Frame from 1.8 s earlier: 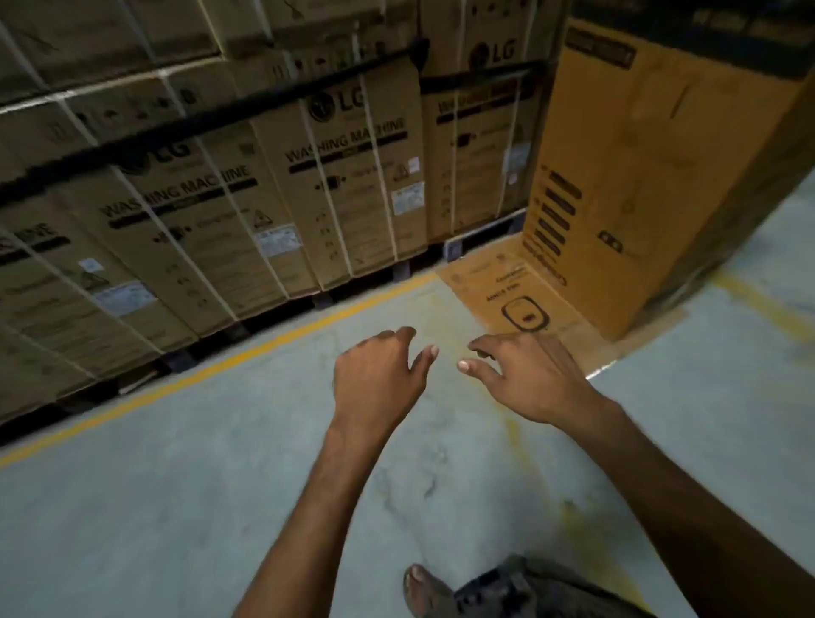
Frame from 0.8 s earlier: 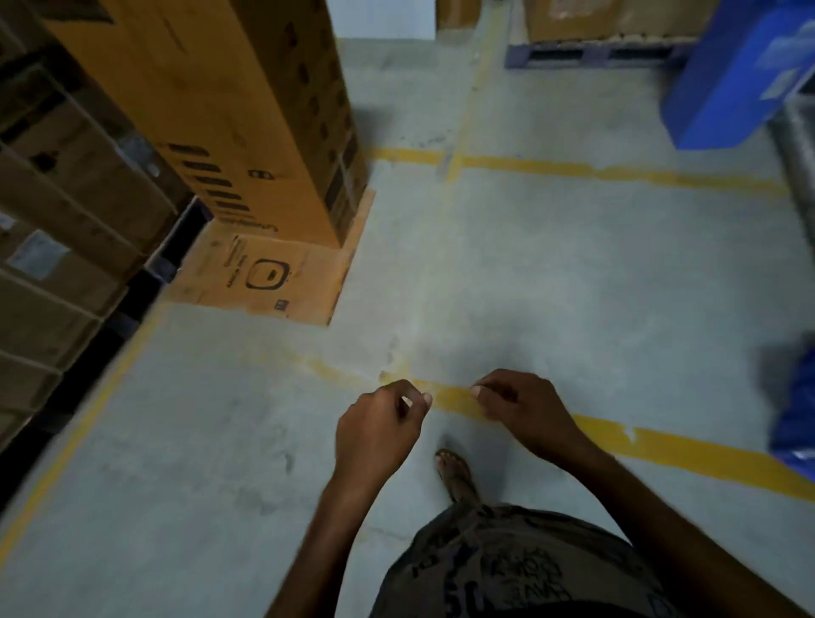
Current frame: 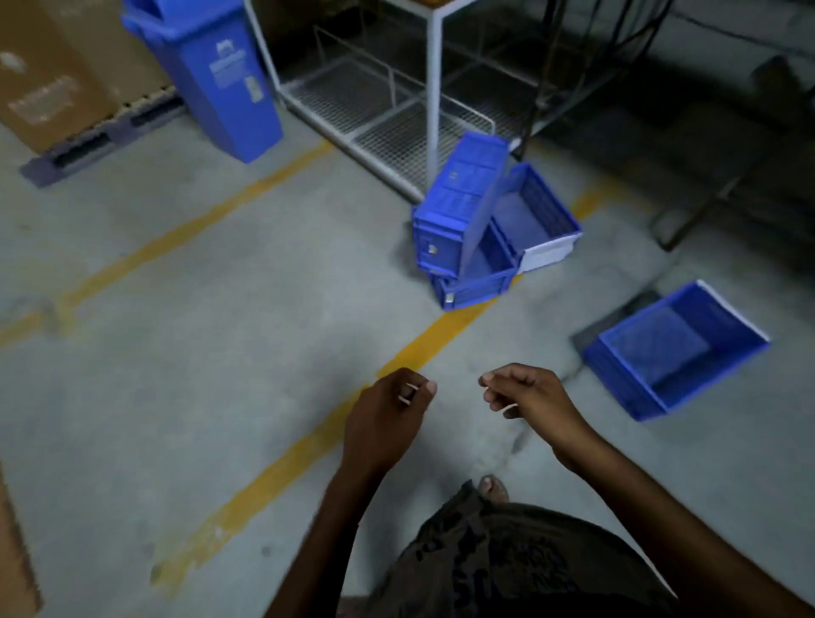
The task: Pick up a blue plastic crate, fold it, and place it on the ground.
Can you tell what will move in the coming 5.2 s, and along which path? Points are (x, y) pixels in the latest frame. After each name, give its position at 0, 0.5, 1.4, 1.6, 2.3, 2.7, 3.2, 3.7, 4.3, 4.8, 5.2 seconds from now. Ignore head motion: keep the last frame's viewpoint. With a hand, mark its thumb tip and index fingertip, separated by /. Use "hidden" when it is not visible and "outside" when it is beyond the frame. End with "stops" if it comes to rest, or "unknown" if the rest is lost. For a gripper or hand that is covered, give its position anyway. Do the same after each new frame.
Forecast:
blue plastic crate with solid base: (461, 204) (461, 204) (461, 204) (461, 204) (469, 197) (442, 220) (398, 263) (247, 440) outside outside outside
left hand: (432, 383)/(426, 396) (580, 262)/(575, 266) (513, 177)/(509, 174) (471, 184)/(466, 181) (451, 196)/(441, 197) (437, 164)/(433, 160) (426, 295)/(406, 289) outside outside outside outside
right hand: (488, 381)/(483, 391) (629, 288)/(622, 289) (546, 174)/(542, 171) (497, 179)/(495, 179) (461, 199)/(463, 187) (478, 185)/(461, 154) (466, 269)/(448, 259) (355, 439)/(336, 439) (372, 529)/(352, 571) outside outside

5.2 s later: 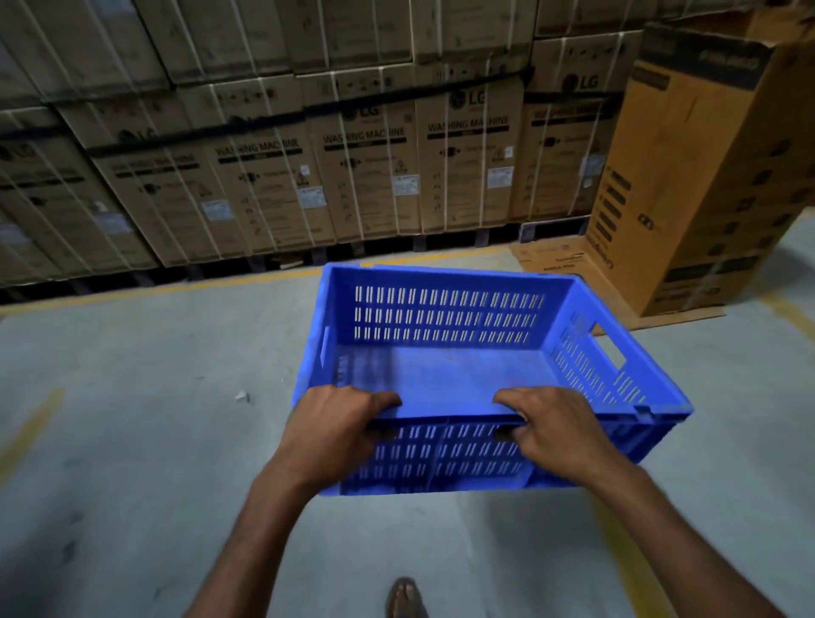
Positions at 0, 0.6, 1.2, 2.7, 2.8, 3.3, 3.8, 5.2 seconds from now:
blue plastic crate with solid base: (471, 376) (425, 289) (389, 249) (379, 256) (392, 260) (417, 274) (429, 275) (431, 278)
left hand: (386, 432)/(385, 406) (355, 278)/(369, 261) (407, 191)/(398, 180) (361, 219)/(359, 212) (368, 226)/(365, 227) (378, 264)/(378, 262) (382, 271)/(384, 270) (385, 269)/(383, 271)
right hand: (503, 435)/(507, 412) (471, 267)/(468, 249) (405, 188)/(402, 180) (368, 234)/(377, 234) (372, 244)/(380, 242) (380, 274)/(383, 272) (385, 281)/(386, 281) (398, 282)/(395, 282)

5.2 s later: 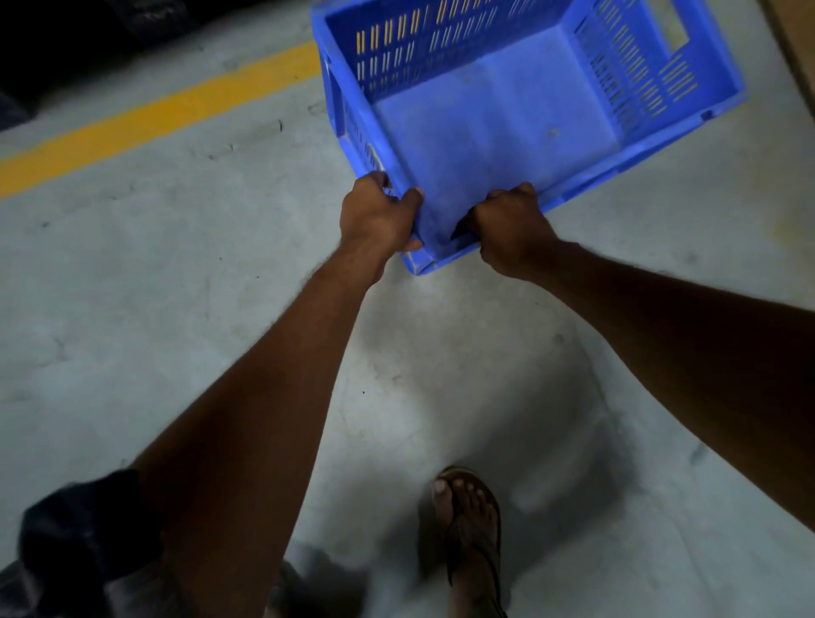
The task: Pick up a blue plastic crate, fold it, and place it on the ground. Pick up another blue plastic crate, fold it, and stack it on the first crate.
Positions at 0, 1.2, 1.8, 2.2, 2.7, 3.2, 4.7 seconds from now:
blue plastic crate with solid base: (509, 115) (487, 82) stops

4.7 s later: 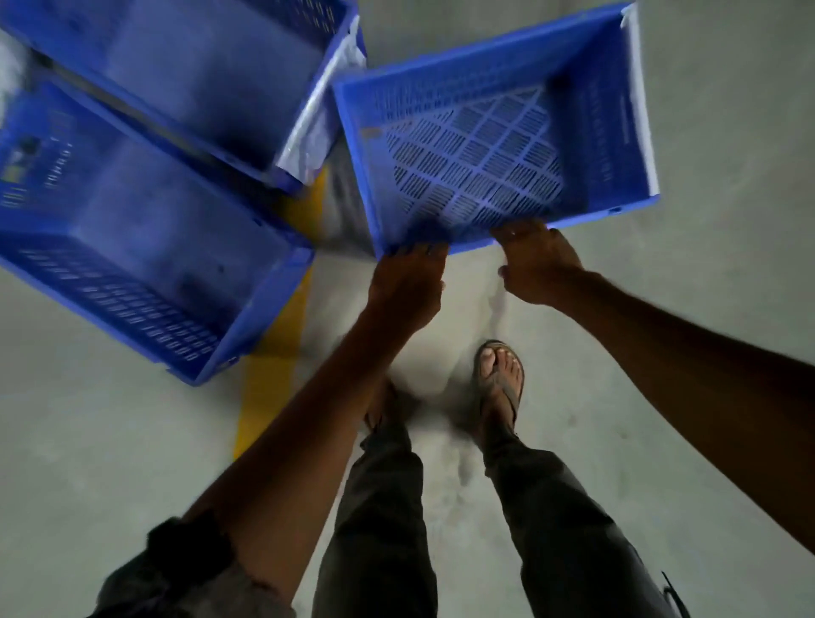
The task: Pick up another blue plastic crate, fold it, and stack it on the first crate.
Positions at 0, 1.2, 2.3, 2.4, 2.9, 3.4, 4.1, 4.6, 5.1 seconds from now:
blue lattice-base crate with white edge: (497, 134) (534, 413) outside outside outside outside outside outside outside
right hand: (505, 271)/(499, 229) outside unknown

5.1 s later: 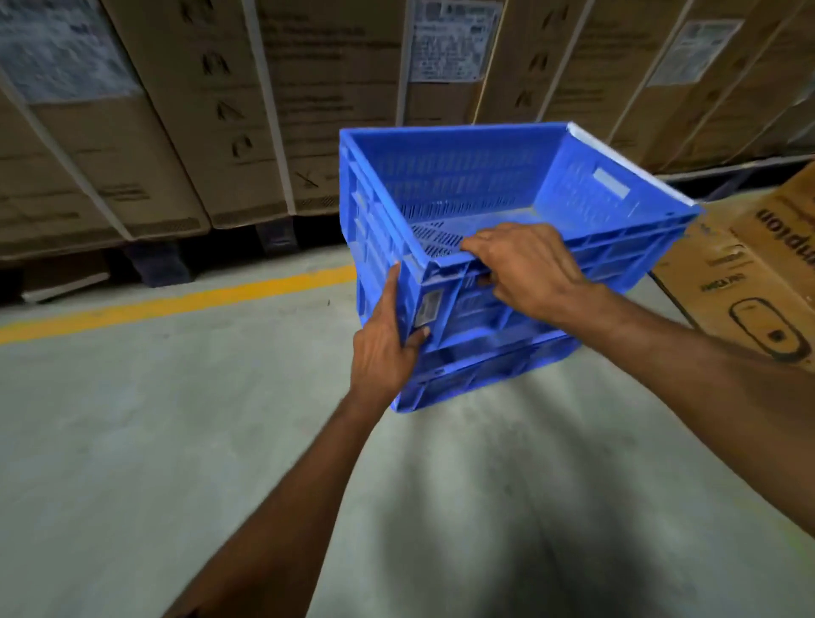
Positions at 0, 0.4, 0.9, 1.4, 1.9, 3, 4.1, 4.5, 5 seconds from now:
blue lattice-base crate with white edge: (497, 236) (493, 273) (489, 275) (491, 276) (497, 273) (505, 275) (605, 184) (555, 228) (525, 264)
left hand: (424, 329)/(388, 269) (422, 363)/(392, 319) (417, 392)/(394, 353) (415, 387)/(394, 351) (407, 380)/(386, 348) (462, 327)/(451, 319) (562, 394)/(535, 326) (570, 329)/(546, 274) (512, 312)/(508, 313)
right hand: (493, 279)/(475, 263) (478, 325)/(461, 319) (461, 340)/(450, 315) (453, 338)/(443, 316) (451, 333)/(442, 302) (555, 325)/(565, 279) (745, 389)/(708, 313) (703, 318)/(667, 265) (651, 279)/(624, 270)

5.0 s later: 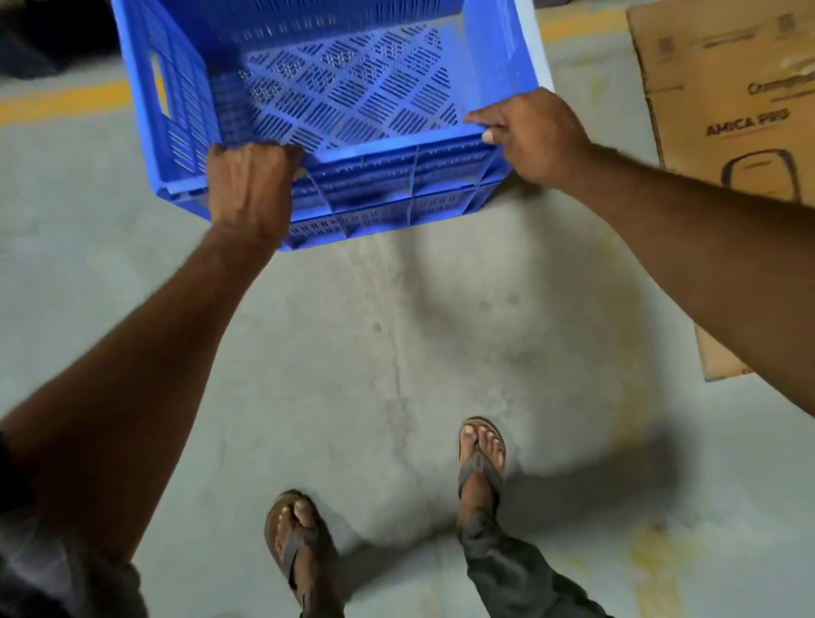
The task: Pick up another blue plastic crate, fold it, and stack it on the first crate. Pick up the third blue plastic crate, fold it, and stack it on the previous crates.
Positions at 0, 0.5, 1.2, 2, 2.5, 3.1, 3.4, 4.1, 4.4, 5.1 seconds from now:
blue lattice-base crate with white edge: (344, 96) (337, 91) (334, 79) (334, 79) hidden hidden hidden hidden hidden hidden

